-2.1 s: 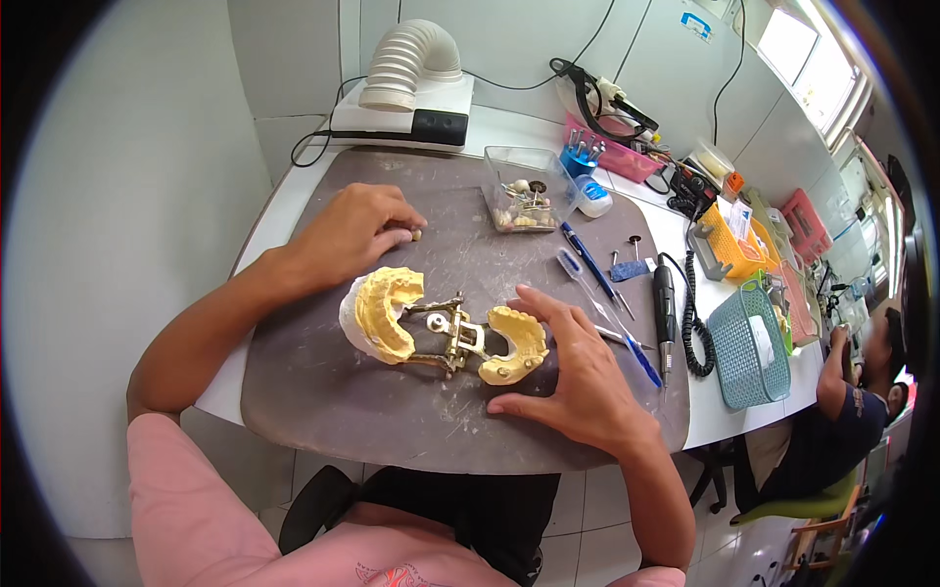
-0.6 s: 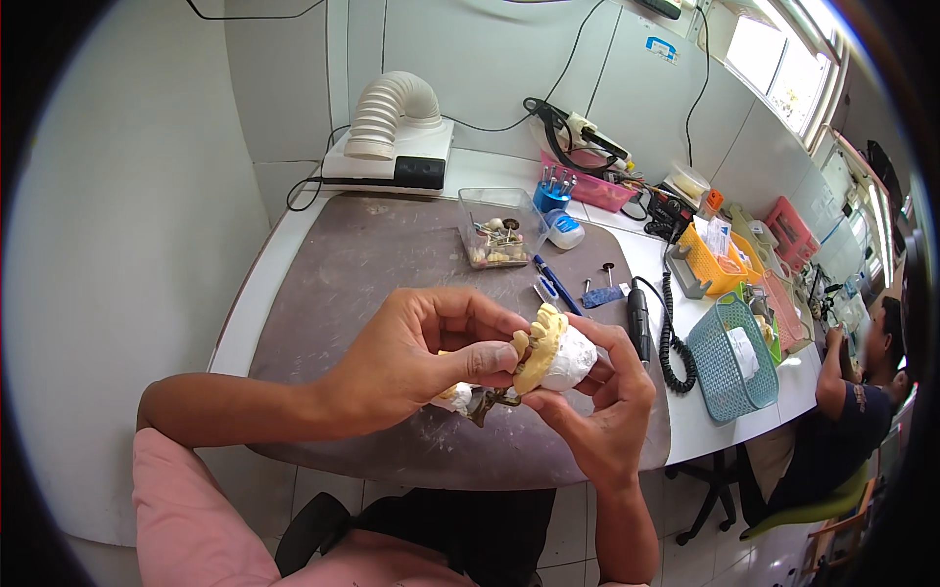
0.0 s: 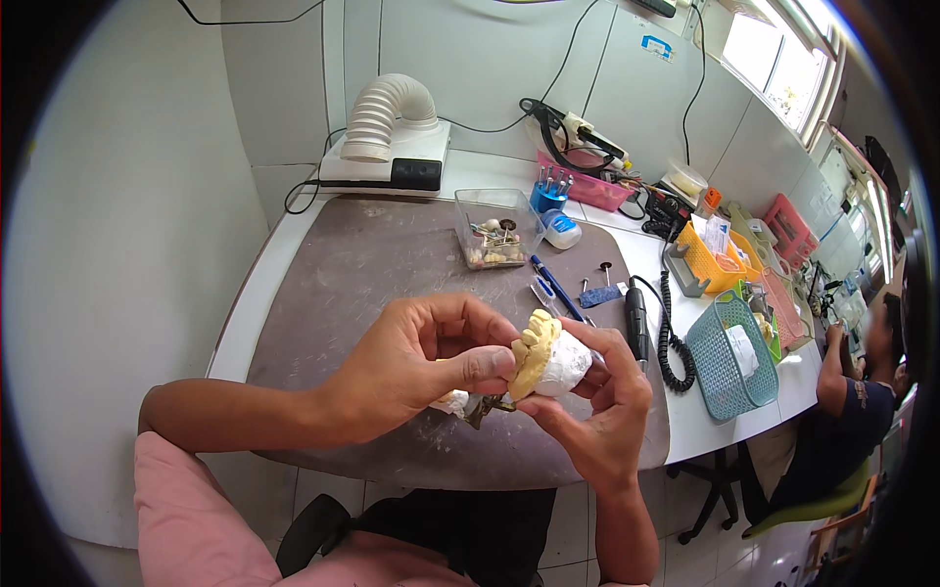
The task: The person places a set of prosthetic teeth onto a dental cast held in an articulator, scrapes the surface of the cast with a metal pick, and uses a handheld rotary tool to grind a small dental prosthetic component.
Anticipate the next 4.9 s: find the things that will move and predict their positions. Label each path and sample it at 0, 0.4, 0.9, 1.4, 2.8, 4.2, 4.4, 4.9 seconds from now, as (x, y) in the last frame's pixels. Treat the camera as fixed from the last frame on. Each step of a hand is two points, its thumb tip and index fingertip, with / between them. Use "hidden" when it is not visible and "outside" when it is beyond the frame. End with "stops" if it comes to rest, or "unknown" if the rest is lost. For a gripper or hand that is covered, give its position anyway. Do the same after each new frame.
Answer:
articulator with yellow dental casts: (511, 376) (510, 376) (510, 378) (498, 380) (514, 381) (489, 395) (491, 396) (509, 401)
prosthetic teeth bridge: (520, 349) (519, 351) (519, 354) (523, 350) (536, 393) (544, 404) (545, 404) hidden
left hand: (510, 364)/(509, 342) (503, 357)/(509, 345) (507, 362)/(509, 349) (511, 359)/(511, 352) (515, 405)/(528, 382) (520, 421)/(534, 400) (519, 422)/(533, 401) (497, 434)/(532, 336)
right hand: (515, 404)/(558, 324) (513, 406)/(557, 324) (512, 408)/(558, 323) (512, 404)/(550, 320) (491, 431)/(567, 398) (496, 438)/(566, 403) (496, 438)/(565, 401) (523, 446)/(579, 381)

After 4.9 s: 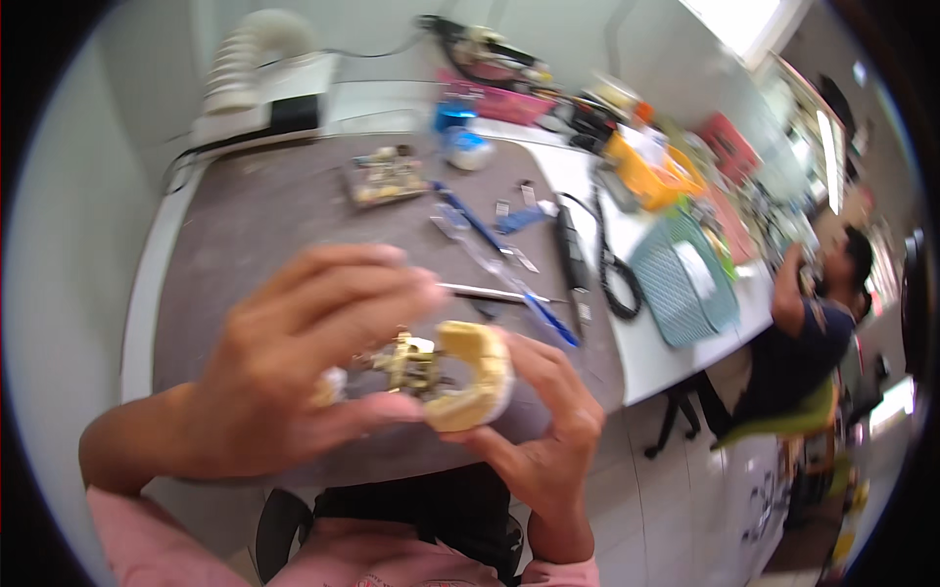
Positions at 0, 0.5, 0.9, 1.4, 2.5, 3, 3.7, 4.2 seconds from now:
articulator with yellow dental casts: (419, 370) (416, 356) (398, 340) (437, 369) stops
left hand: (409, 417)/(425, 289) (389, 361)/(388, 244) (402, 266)/(439, 249) (418, 332)/(452, 257) (418, 301)/(458, 277) (412, 295)/(460, 269) (421, 311)/(460, 276) (420, 319)/(465, 274)
right hand: (449, 420)/(503, 333) (477, 378)/(486, 268) (480, 337)/(477, 250) (476, 328)/(465, 271) (484, 315)/(471, 309) (485, 333)/(475, 312) (483, 331)/(470, 312) (485, 322)/(473, 316)

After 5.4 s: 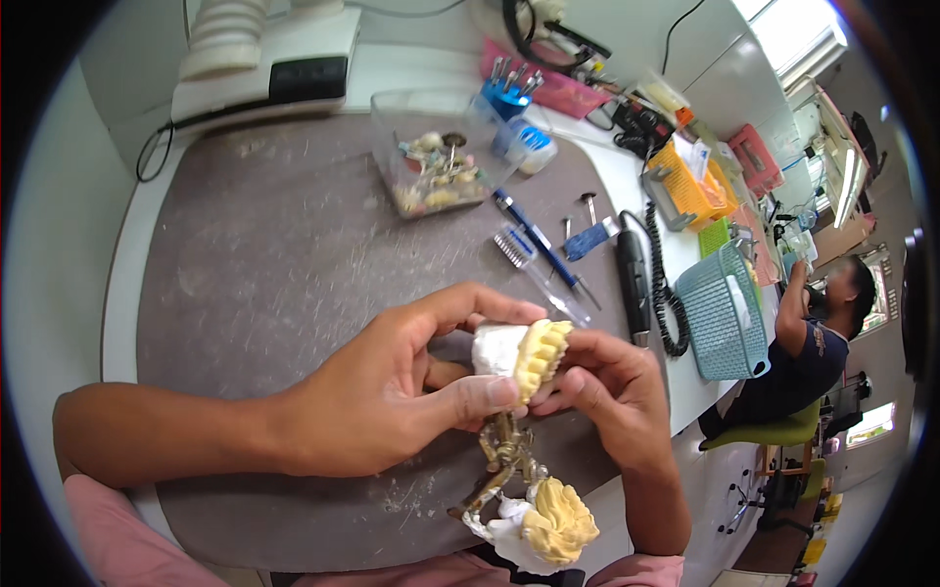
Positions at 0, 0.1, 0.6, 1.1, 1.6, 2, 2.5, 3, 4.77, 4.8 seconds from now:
articulator with yellow dental casts: (517, 437) (523, 423) (505, 342) (512, 391) (517, 438) (514, 448) (525, 460) (528, 457) (444, 513) (445, 514)
prosthetic teeth bridge: hidden hidden hidden (456, 405) (474, 470) (474, 481) (492, 503) (490, 493) (506, 487) (506, 487)
left hand: (520, 391)/(532, 320) (510, 363)/(525, 293) (497, 337)/(509, 181) (509, 449)/(535, 328) (495, 473)/(541, 407) (503, 482)/(539, 440) (522, 527)/(565, 434) (506, 505)/(546, 450) (505, 494)/(558, 384) (504, 509)/(558, 382)
right hand: (561, 376)/(539, 340) (555, 385)/(539, 323) (544, 407)/(529, 343) (512, 436)/(560, 404) (515, 444)/(572, 429) (517, 440)/(568, 427) (522, 440)/(576, 431) (520, 440)/(570, 434) (491, 532)/(577, 432) (491, 533)/(577, 433)

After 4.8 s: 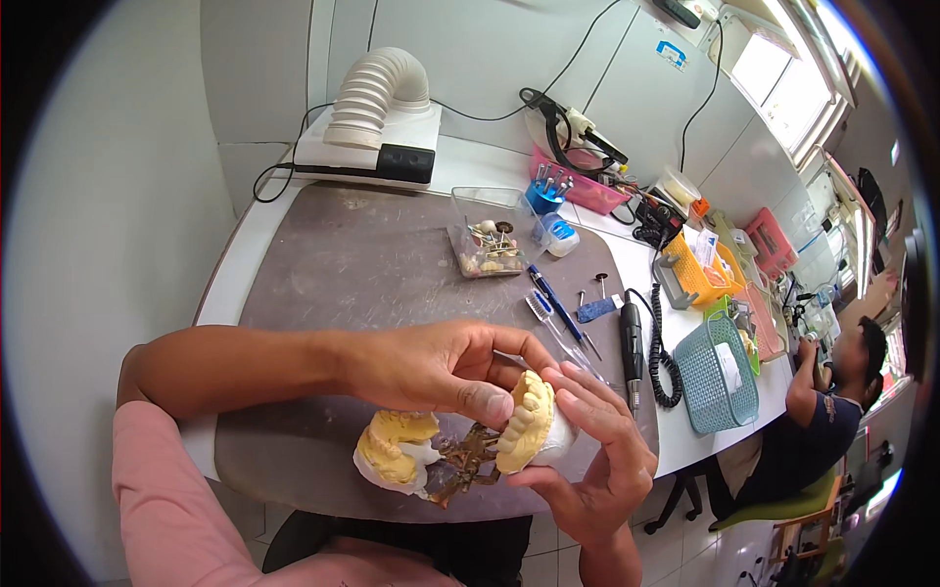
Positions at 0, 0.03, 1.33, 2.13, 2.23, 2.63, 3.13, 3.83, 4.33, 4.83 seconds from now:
articulator with yellow dental casts: (467, 448) (467, 449) (478, 442) (464, 406) (464, 406) (451, 347) (467, 332) stops
prosthetic teeth bridge: (511, 434) (511, 435) hidden (502, 432) (501, 427) (498, 411) (495, 408) hidden hidden hidden
dark square of articulating paper: hidden hidden (573, 384) (573, 384) (576, 392) (568, 412) (569, 416) (511, 416) (505, 414) (496, 415)
left hand: (510, 414)/(553, 381) (508, 424)/(554, 381) (399, 455)/(421, 415) (438, 461)/(474, 385) (486, 500)/(531, 416) (486, 427)/(551, 367) (491, 439)/(511, 395) (498, 423)/(504, 406) stops
right hand: (496, 476)/(557, 392) (496, 477)/(557, 394) (563, 452)/(590, 420) (583, 389)/(584, 386) (581, 392)/(577, 387) (576, 414)/(568, 398) (605, 413)/(584, 398) (564, 419)/(546, 411) (557, 417)/(540, 410) (547, 425)/(534, 415)

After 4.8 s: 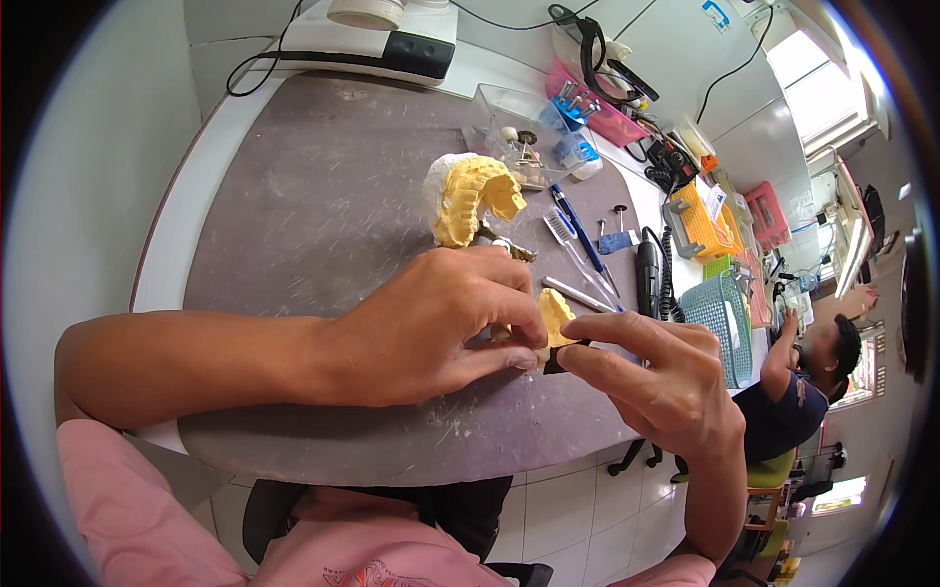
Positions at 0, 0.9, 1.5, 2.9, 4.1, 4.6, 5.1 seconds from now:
articulator with yellow dental casts: (499, 247) (498, 246) (495, 245) (500, 249) (496, 268) (500, 283) (506, 288)
dark square of articulating paper: (557, 361) (560, 360) (554, 368) (608, 333) hidden hidden (588, 323)
metal scalpel pick: (580, 296) (580, 296) (580, 296) (580, 296) (702, 349) (594, 480) (572, 471)
left hand: (522, 362)/(534, 340) (526, 367)/(522, 341) (528, 364)/(531, 340) (525, 363)/(531, 344) (391, 273)/(407, 231) (423, 257)/(502, 177) (495, 396)/(529, 313)
right hand: (583, 368)/(574, 357) (572, 384)/(569, 315) (590, 374)/(565, 349) (633, 327)/(628, 312) (675, 317)/(689, 322) (567, 434)/(602, 429) (552, 421)/(579, 426)

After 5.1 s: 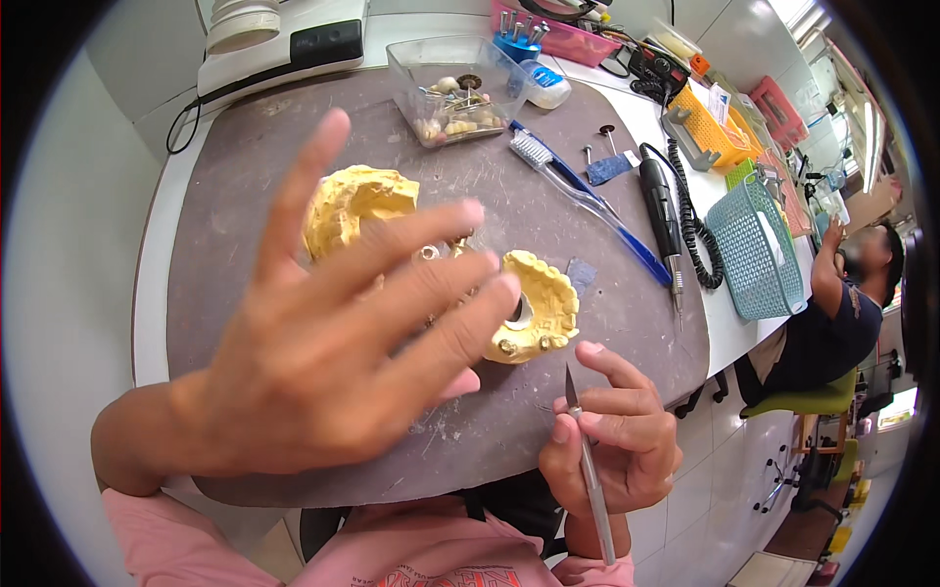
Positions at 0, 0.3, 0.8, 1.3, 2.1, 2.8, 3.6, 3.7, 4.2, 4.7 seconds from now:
articulator with yellow dental casts: (448, 261) (436, 263) (436, 258) (439, 259) (438, 258) hidden (439, 254) (438, 253) (450, 236) (449, 234)
metal scalpel pick: (589, 467) (578, 462) (574, 455) (571, 456) (567, 464) (579, 464) (672, 391) (675, 379) (667, 281) (645, 241)
left hand: (469, 393)/(482, 285) (466, 363)/(473, 314) (467, 356)/(472, 318) (474, 361)/(475, 322) (475, 361)/(477, 326) unknown
right hand: (557, 407)/(590, 410) (534, 393)/(570, 410) (537, 389)/(567, 403) (535, 388)/(563, 401) (536, 389)/(561, 399) (544, 388)/(570, 401) (608, 346)/(637, 306) (615, 326)/(636, 287) (592, 310)/(605, 296) (569, 326)/(587, 311)

